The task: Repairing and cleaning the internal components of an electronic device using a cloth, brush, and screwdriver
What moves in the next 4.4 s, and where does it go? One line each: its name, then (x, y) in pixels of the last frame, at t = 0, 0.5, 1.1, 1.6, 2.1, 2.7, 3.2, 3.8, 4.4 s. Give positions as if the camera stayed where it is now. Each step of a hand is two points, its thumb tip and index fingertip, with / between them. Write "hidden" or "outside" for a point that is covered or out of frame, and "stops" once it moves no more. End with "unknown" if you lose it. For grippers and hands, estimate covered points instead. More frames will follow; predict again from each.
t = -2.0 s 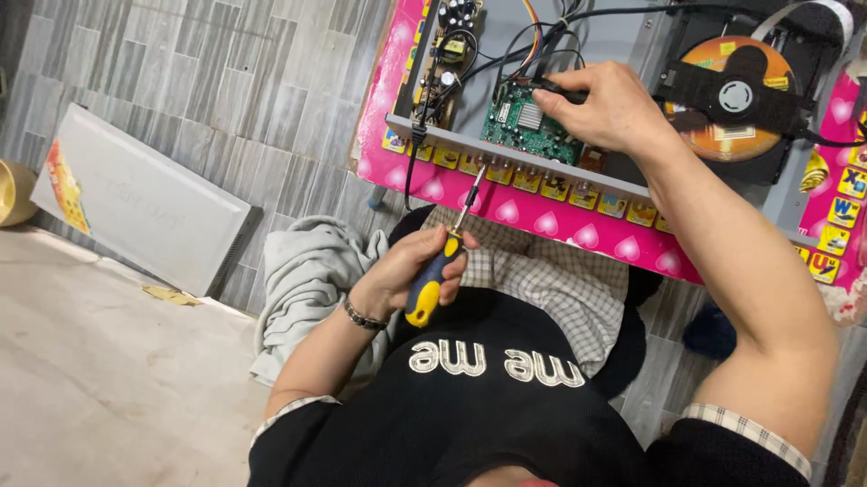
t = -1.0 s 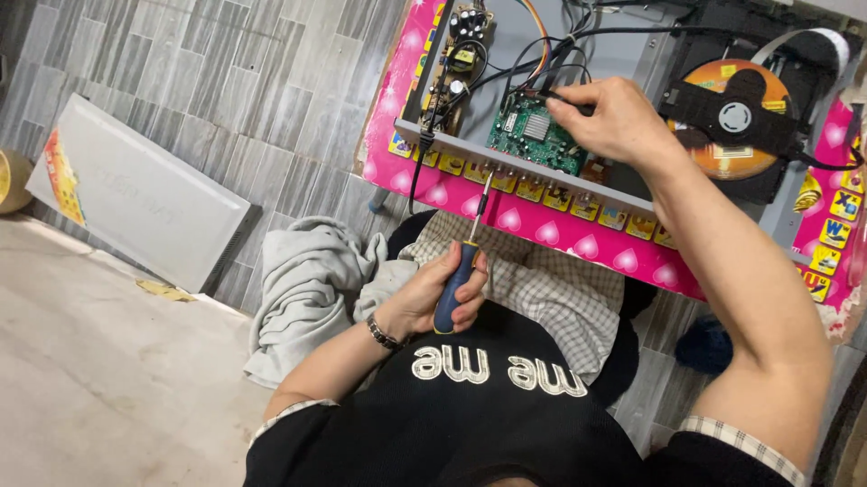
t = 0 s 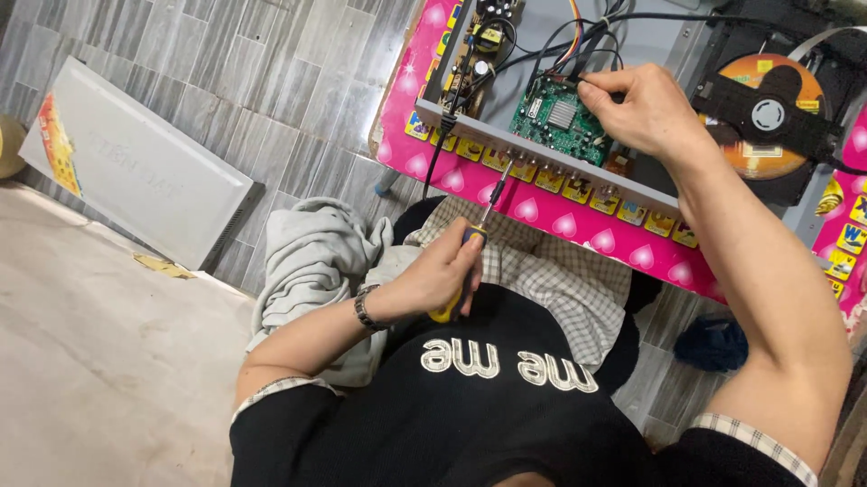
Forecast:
blue and yellow screwdriver: (473, 239) (463, 238) (455, 234) (462, 241) (460, 265) (470, 226) (456, 147) (458, 135) (463, 152)
left hand: (480, 241)/(473, 251) (472, 232)/(480, 256) (445, 210)/(478, 233) (473, 243)/(468, 247) (459, 286)/(462, 271) (473, 254)/(491, 232) (466, 168)/(473, 150) (466, 156)/(474, 142) (467, 175)/(483, 156)
right hand: (590, 94)/(586, 93) (586, 93)/(583, 86) (585, 93)/(583, 95) (583, 98)/(582, 93) (577, 95)/(573, 87) (809, 84)/(844, 67) outside outside outside

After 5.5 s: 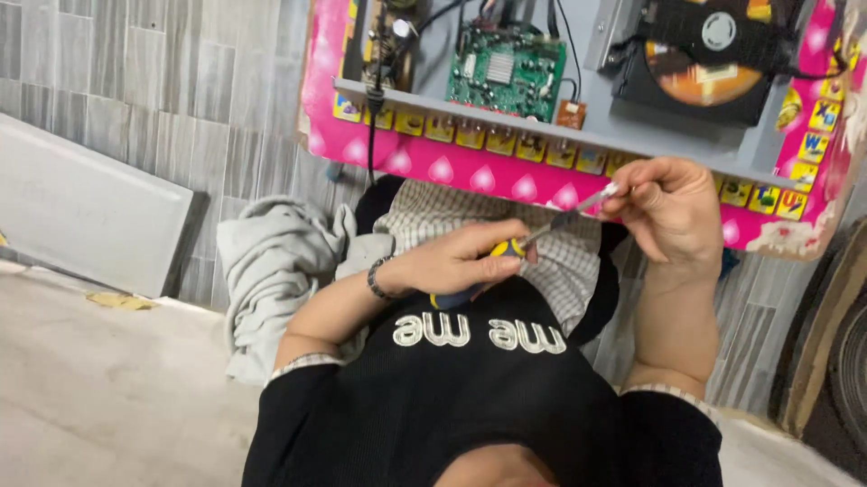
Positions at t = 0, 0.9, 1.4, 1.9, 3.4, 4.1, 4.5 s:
blue and yellow screwdriver: (513, 248) (507, 256) (487, 245) (445, 236) (455, 215) (457, 223) (454, 224)
small metal screw: (614, 188) (610, 208) (579, 184) (501, 159) (485, 120) hidden hidden
left hand: (517, 264)/(529, 262) (509, 275)/(519, 251) (492, 263)/(504, 249) (450, 244)/(464, 240) (460, 211)/(474, 211) (451, 206)/(459, 196) (464, 222)/(461, 221)
right hand: (644, 191)/(639, 185) (634, 205)/(618, 201) (586, 181)/(581, 176) (505, 180)/(501, 150) (496, 217)/(512, 166) (432, 297)/(432, 299) (441, 294)/(427, 274)

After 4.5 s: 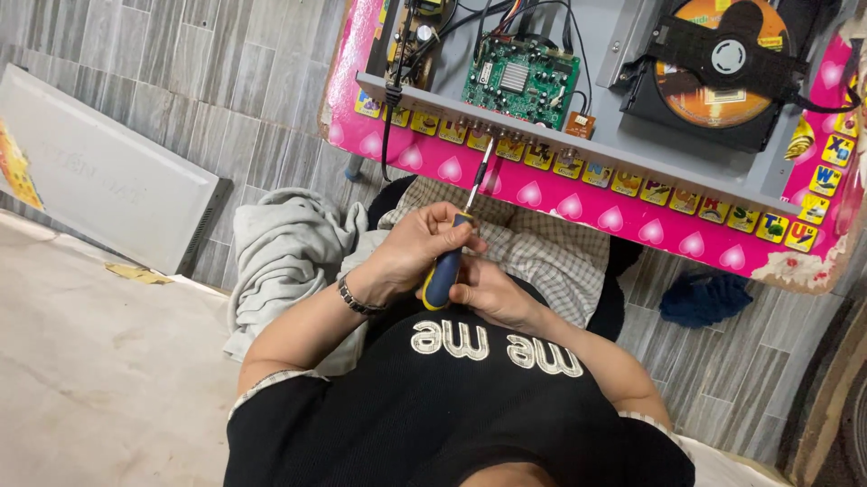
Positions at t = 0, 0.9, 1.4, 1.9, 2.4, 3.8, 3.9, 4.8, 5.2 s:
left hand: (469, 226)/(467, 225) (458, 222)/(468, 220) (464, 229)/(461, 213) (459, 222)/(468, 221) (464, 229)/(472, 218) (465, 239)/(468, 212) (465, 232)/(480, 216) (463, 226)/(477, 238) (452, 229)/(490, 236)
right hand: (441, 293)/(430, 273) (456, 268)/(430, 270) (464, 274)/(444, 264) (454, 273)/(433, 264) (458, 269)/(445, 259) (465, 283)/(441, 275) (467, 273)/(438, 271) (470, 272)/(437, 277) (590, 120)/(574, 97)

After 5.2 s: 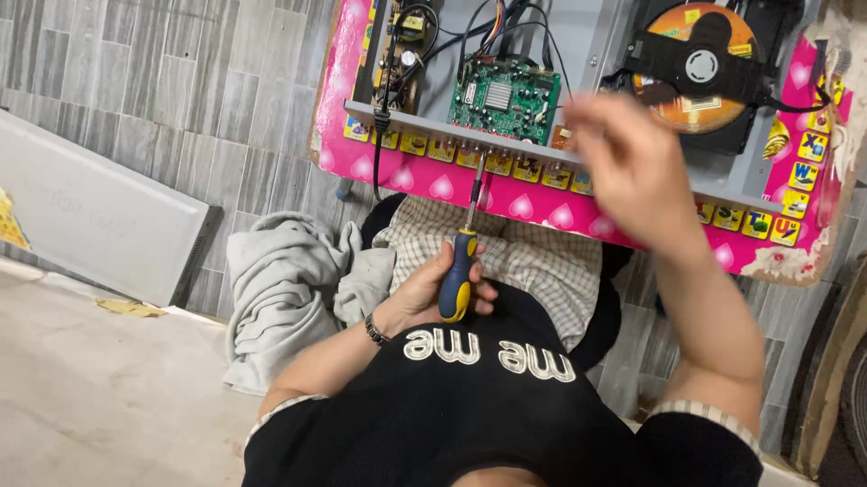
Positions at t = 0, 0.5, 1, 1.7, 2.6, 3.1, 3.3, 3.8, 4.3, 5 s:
blue and yellow screwdriver: (466, 241) (458, 238) (465, 239) (451, 232) (455, 232) (450, 229) (451, 230) (446, 230) (449, 233) (453, 236)
left hand: (445, 242)/(483, 246) (439, 236)/(478, 244) (455, 246)/(483, 263) (437, 229)/(471, 239) (441, 221)/(472, 246) (436, 216)/(464, 236) (431, 211)/(460, 240) (434, 214)/(456, 247) (444, 214)/(473, 244) (448, 220)/(483, 234)
right hand: (572, 133)/(554, 112) (554, 63)/(544, 15) (557, 60)/(551, 13) (550, 53)/(545, 8) (547, 68)/(545, 13) (547, 41)/outside (550, 56)/(576, 2) (532, 69)/(572, 0) stops

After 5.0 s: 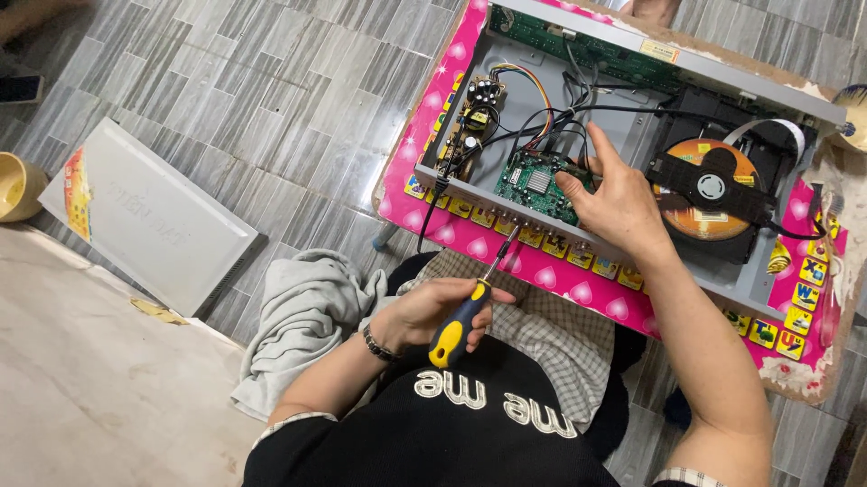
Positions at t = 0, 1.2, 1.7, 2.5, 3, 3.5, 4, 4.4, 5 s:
left hand: (476, 281)/(505, 298) (475, 284)/(487, 295) (476, 291)/(482, 289) (476, 286)/(488, 301) (473, 281)/(486, 306) (483, 291)/(486, 305) (475, 286)/(506, 294) (480, 289)/(496, 300) (460, 276)/(482, 303)

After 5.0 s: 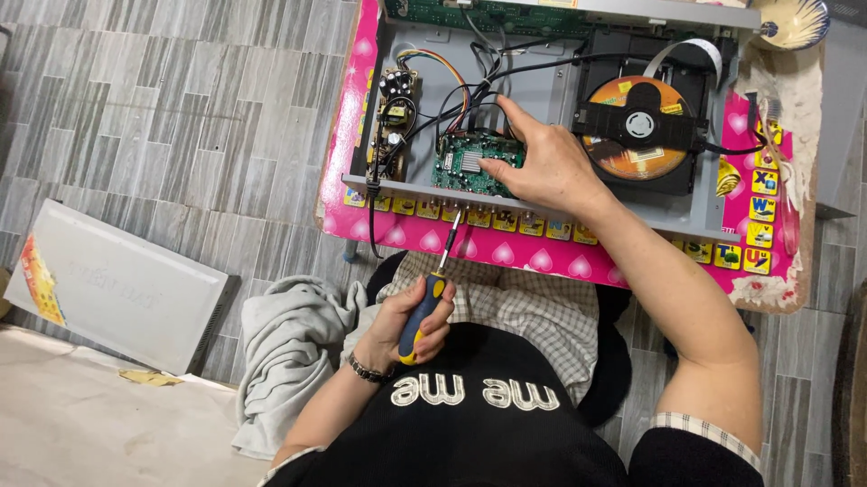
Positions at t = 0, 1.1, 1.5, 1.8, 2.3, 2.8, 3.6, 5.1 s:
left hand: (417, 272)/(446, 293) (423, 276)/(442, 293) (426, 278)/(450, 289) (412, 261)/(450, 290) (416, 265)/(443, 292) (429, 276)/(446, 295) stops
right hand: (489, 162)/(499, 96) (492, 162)/(502, 95) (496, 163)/(510, 95) (503, 159)/(519, 97) (498, 153)/(516, 91) (504, 149)/(517, 92) (494, 158)/(515, 92) (494, 159)/(514, 93)

